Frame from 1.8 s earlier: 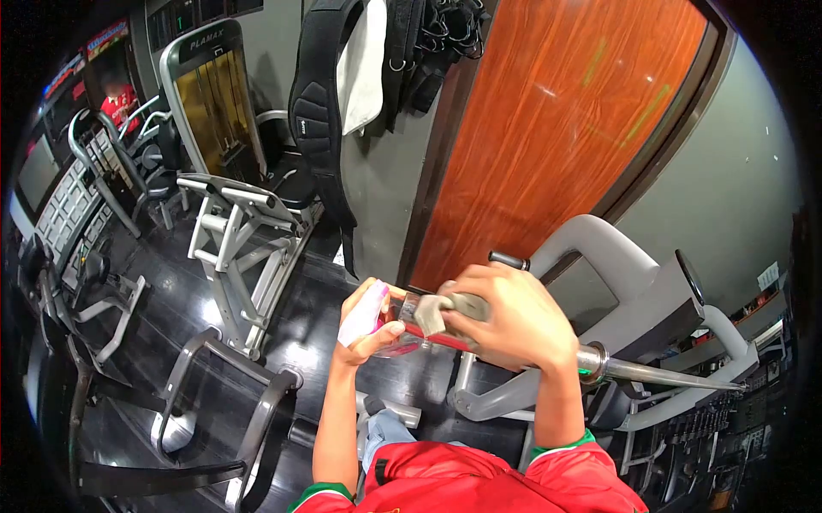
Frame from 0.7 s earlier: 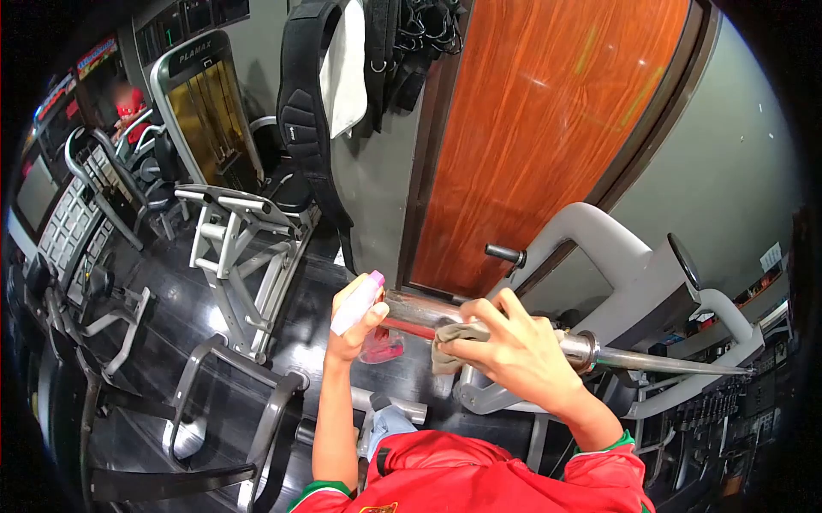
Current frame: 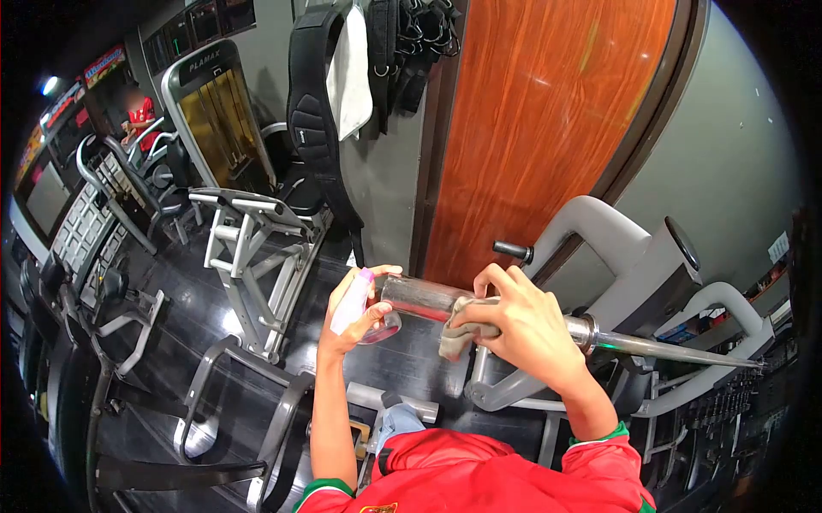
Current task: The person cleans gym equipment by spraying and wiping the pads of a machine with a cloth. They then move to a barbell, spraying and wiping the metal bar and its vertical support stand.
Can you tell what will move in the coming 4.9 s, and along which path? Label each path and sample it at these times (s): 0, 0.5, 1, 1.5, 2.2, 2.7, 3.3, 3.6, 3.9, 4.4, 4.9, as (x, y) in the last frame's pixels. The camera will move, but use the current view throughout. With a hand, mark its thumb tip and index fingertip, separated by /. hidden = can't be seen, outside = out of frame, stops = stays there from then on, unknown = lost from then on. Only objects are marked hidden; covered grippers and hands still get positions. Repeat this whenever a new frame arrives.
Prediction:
spray bottle with pink nozzle: (361, 310) (354, 301) (353, 295) (381, 260) (416, 262) (410, 267) (388, 276) (389, 269) (385, 268) (427, 260) (458, 279)
beige cleaning cloth: (465, 326) (472, 301) (449, 285) (479, 291) (470, 293) (477, 310) (478, 322) (479, 323) (487, 308) (501, 288) (514, 306)
left hand: (393, 304)/(391, 273) (400, 307)/(389, 270) (394, 303)/(383, 280) (397, 309)/(403, 269) (412, 300)/(423, 275) (409, 315)/(420, 278) (401, 319)/(410, 279) (404, 313)/(410, 279) (405, 300)/(411, 282) (436, 305)/(433, 266) (453, 328)/(461, 278)
right hand: (480, 339)/(468, 326) (475, 309)/(478, 290) (441, 281)/(448, 275) (466, 282)/(489, 299) (470, 307)/(466, 283) (489, 327)/(478, 309) (488, 331)/(480, 320) (493, 341)/(482, 320) (488, 319)/(487, 296) (504, 295)/(516, 286) (520, 316)/(529, 303)

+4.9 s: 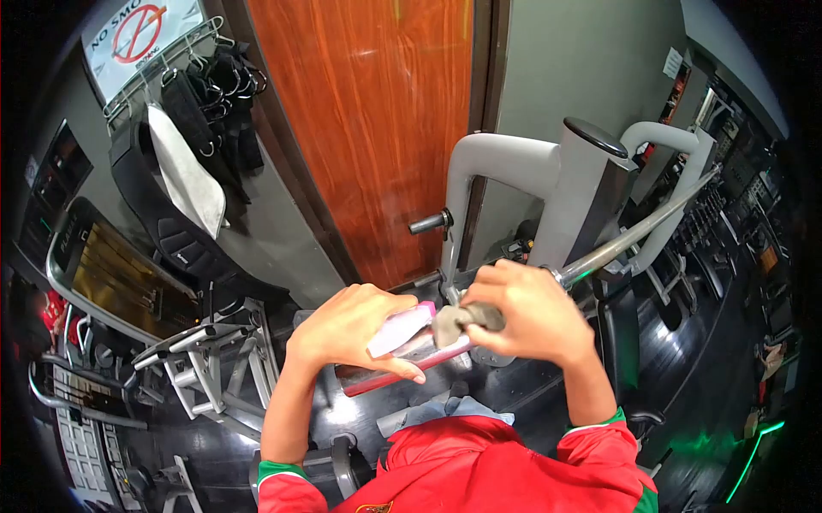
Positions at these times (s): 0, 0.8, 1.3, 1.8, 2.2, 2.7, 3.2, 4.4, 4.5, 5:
spray bottle with pink nozzle: (396, 332) (400, 320) (432, 312) (432, 318) (431, 322) (436, 315) (440, 313) (448, 314) (445, 316) (437, 329)
beige cleaning cloth: (465, 321) (480, 348) (509, 337) (538, 287) (497, 287) (528, 304) (541, 328) (542, 300) (539, 294) (549, 297)
left hand: (422, 381)/(398, 326) (420, 367)/(414, 333) (450, 366)/(444, 314) (451, 361)/(440, 316) (459, 368)/(436, 314) (459, 359)/(441, 311) (460, 352)/(445, 314) (470, 349)/(447, 314) (464, 348)/(442, 316) (460, 353)/(442, 326)
right hand: (477, 328)/(477, 308) (479, 353)/(484, 337) (505, 341)/(515, 327) (534, 302)/(546, 282) (509, 294)/(511, 280) (529, 319)/(536, 296) (531, 325)/(548, 320) (507, 266)/(523, 258) (511, 281)/(525, 273) (558, 301)/(553, 281)

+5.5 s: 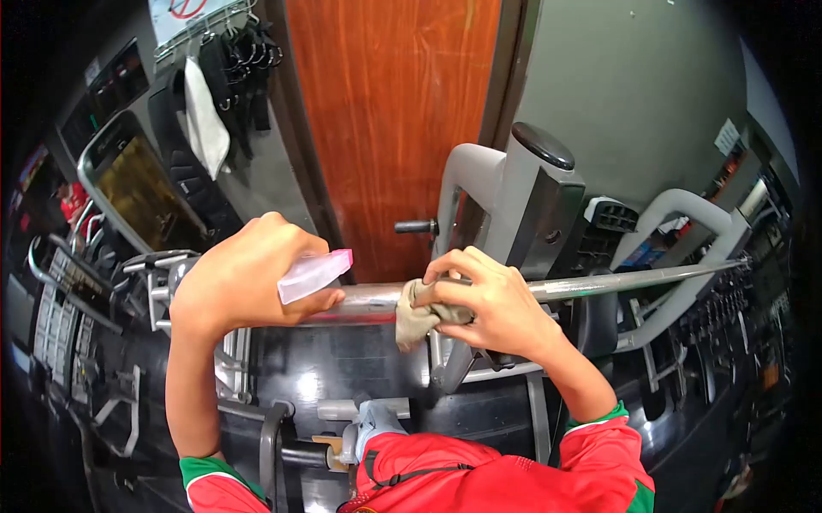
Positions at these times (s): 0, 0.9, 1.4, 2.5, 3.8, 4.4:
spray bottle with pink nozzle: (312, 276) (408, 339) (380, 358) (387, 358) (385, 351) (384, 341)
beige cleaning cloth: (426, 312) (510, 287) (452, 297) (444, 355) (436, 277) (458, 286)
left hand: (337, 296)/(306, 279) (431, 343)/(414, 341) (417, 309)/(418, 303) (413, 316)/(413, 302) (411, 318)/(414, 303) (412, 323)/(416, 303)
right hand: (440, 327)/(433, 299) (516, 286)/(516, 259) (456, 297)/(460, 280) (442, 337)/(445, 321) (457, 279)/(464, 275) (461, 296)/(456, 281)

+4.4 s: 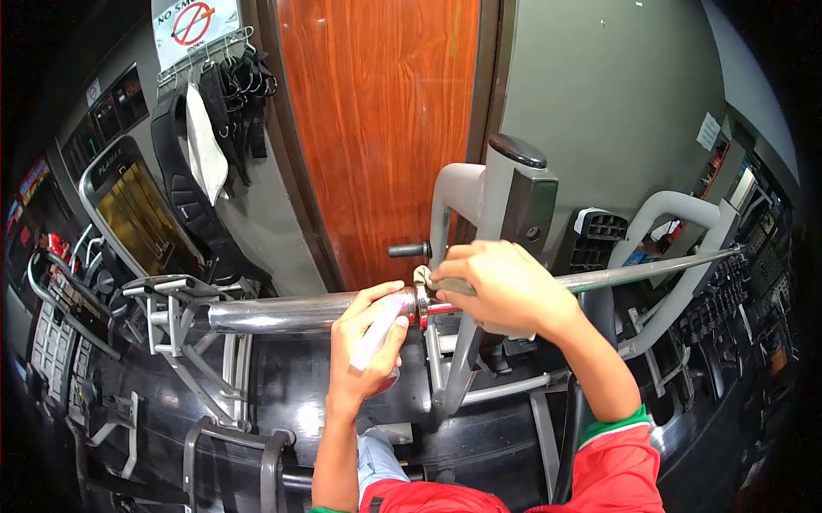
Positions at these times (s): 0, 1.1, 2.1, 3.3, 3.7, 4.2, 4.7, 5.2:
spray bottle with pink nozzle: (378, 341) (380, 340) (381, 336) (358, 248) (383, 148) (395, 139) (381, 146) (379, 158)
beige cleaning cloth: (446, 285) (450, 324) (476, 293) (528, 251) (504, 208) (548, 202) (511, 133) (505, 133)
left hand: (403, 322)/(407, 304) (398, 326)/(402, 309) (400, 329)/(405, 308) (461, 159)/(441, 197) (483, 110)/(468, 139) (479, 112)/(459, 140) (445, 113)/(434, 142) (438, 130)/(425, 157)
right hand: (449, 293)/(444, 280) (455, 335)/(461, 324) (474, 291)/(480, 280) (517, 233)/(515, 209) (504, 215)/(511, 196) (548, 196)/(549, 175) (493, 124)/(498, 119) (497, 129)/(500, 122)

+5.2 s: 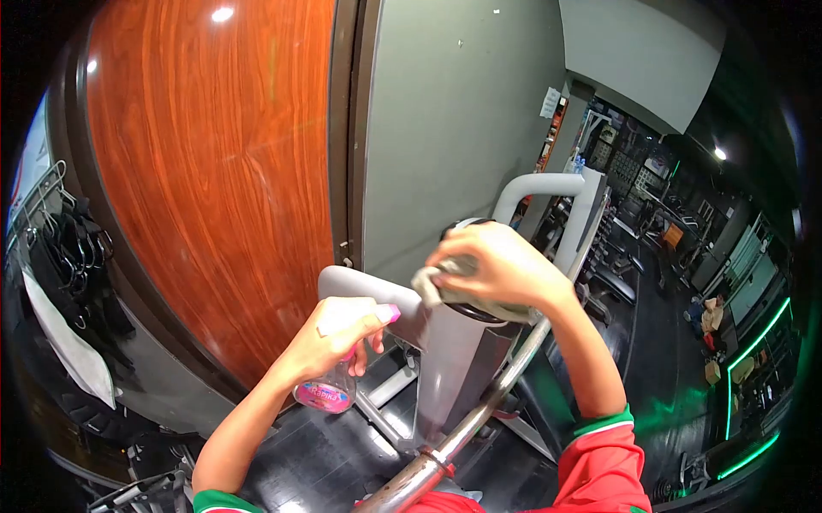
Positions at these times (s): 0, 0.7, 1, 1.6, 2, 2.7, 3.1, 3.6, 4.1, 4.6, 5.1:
spray bottle with pink nozzle: (333, 373) (362, 375) (334, 372) (309, 372) (300, 373) (298, 379) (305, 381) (299, 385) (300, 384) (305, 385) (309, 385)
beige cleaning cloth: (453, 282) (486, 336) (488, 327) (448, 340) (458, 323) (428, 312) (414, 314) (405, 313) (413, 322) (429, 339) (456, 356)
left hand: (389, 316)/(378, 345) (404, 322)/(392, 350) (364, 313)/(367, 337) (332, 314)/(339, 332) (317, 317)/(324, 336) (311, 326)/(320, 345) (314, 327)/(328, 338) (306, 331)/(318, 343) (307, 333)/(319, 346) (316, 335)/(324, 352) (325, 337)/(332, 357)
right hand: (445, 281)/(440, 266) (505, 352)/(488, 325) (418, 341)/(420, 330) (400, 354)/(407, 345) (396, 334)/(401, 327) (373, 310)/(373, 297) (374, 331)/(374, 327) (367, 335)/(370, 331) (384, 350)/(379, 339) (389, 355)/(389, 346) (407, 370)/(407, 356)

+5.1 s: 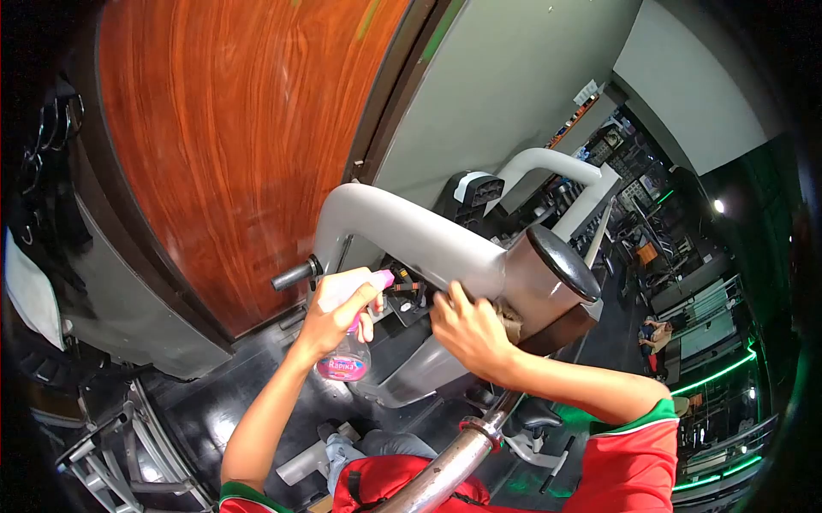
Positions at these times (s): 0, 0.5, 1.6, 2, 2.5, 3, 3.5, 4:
spray bottle with pink nozzle: (345, 341) (367, 348) (430, 369) (425, 376) (405, 381) (381, 369) (360, 363) (355, 361)
beige cleaning cloth: (507, 322) (557, 332) (547, 364) (566, 354) (589, 358) (544, 325) (505, 325) (474, 332)
left hand: (380, 279)/(379, 306) (406, 291)/(410, 308) (467, 330)/(475, 335) (460, 339)/(469, 345) (446, 339)/(445, 355) (422, 321)/(424, 338) (398, 316)/(401, 333) (392, 321)/(395, 336)
right hand: (448, 328)/(450, 312) (491, 335)/(484, 309) (519, 383)/(516, 366) (548, 374)/(543, 349) (530, 376)/(541, 371) (496, 353)/(505, 352) (458, 349)/(465, 349) (436, 349)/(442, 349)

